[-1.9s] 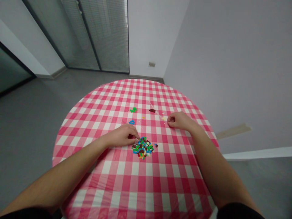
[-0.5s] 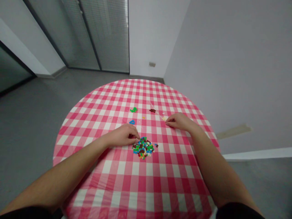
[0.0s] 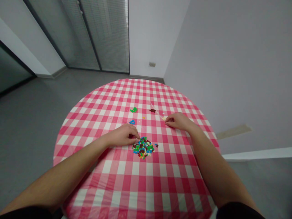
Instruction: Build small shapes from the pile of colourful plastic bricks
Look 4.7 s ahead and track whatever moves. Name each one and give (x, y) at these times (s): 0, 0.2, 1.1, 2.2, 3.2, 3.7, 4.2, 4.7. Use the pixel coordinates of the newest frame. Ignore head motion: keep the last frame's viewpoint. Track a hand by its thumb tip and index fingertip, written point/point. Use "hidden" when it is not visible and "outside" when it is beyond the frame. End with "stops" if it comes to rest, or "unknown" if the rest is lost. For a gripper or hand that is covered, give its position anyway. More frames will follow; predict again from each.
small dark red brick: (157, 146) (157, 146) (158, 138) (152, 117) (152, 113) (152, 113) hidden hidden
right hand: (167, 123)/(166, 124) (167, 121)/(167, 122) (161, 140)/(161, 141) (153, 123)/(151, 119) (151, 123)/(150, 118) (151, 122)/(150, 117) (148, 132)/(144, 131) (147, 140)/(144, 141)

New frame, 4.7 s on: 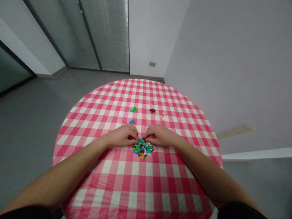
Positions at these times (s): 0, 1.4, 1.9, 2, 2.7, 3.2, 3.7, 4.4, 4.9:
small dark red brick: hidden (142, 139) (147, 131) (153, 123) (155, 121) (153, 119) (152, 113) stops
right hand: (147, 140)/(144, 141) (147, 141)/(140, 141) (148, 131)/(147, 132) (153, 124)/(152, 126) (157, 121)/(156, 123) (154, 120)/(153, 120) (154, 119)/(151, 117) stops

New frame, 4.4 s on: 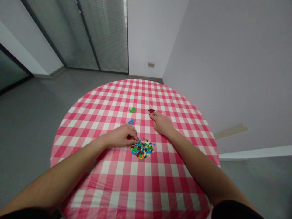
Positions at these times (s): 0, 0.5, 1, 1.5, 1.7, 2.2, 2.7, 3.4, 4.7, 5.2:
small blue brick: hidden hidden hidden hidden hidden (139, 131) (139, 131) (128, 126) stops
small green brick: hidden hidden hidden hidden hidden hidden hidden hidden (132, 132) (128, 113)
left hand: (137, 142)/(139, 144) (137, 142)/(139, 144) (136, 141)/(139, 144) (135, 141)/(138, 145) (135, 142)/(139, 145) (137, 132)/(140, 133) (137, 131)/(139, 132) (125, 121)/(126, 123) (132, 132)/(132, 135) (127, 115)/(129, 114)
right hand: (152, 120)/(149, 116) (152, 120)/(149, 115) (152, 119)/(149, 115) (145, 137)/(140, 138) (145, 137)/(141, 139) (141, 132)/(139, 134) (141, 130)/(139, 133) (144, 137)/(142, 139) (145, 129)/(141, 129) (144, 129)/(141, 129)

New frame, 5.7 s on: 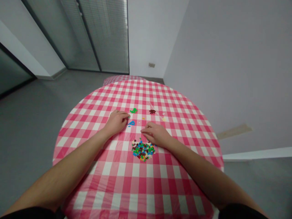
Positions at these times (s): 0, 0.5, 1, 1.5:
right hand: (143, 134)/(140, 133) (142, 141)/(137, 140) (142, 139)/(141, 138) (145, 132)/(142, 134)

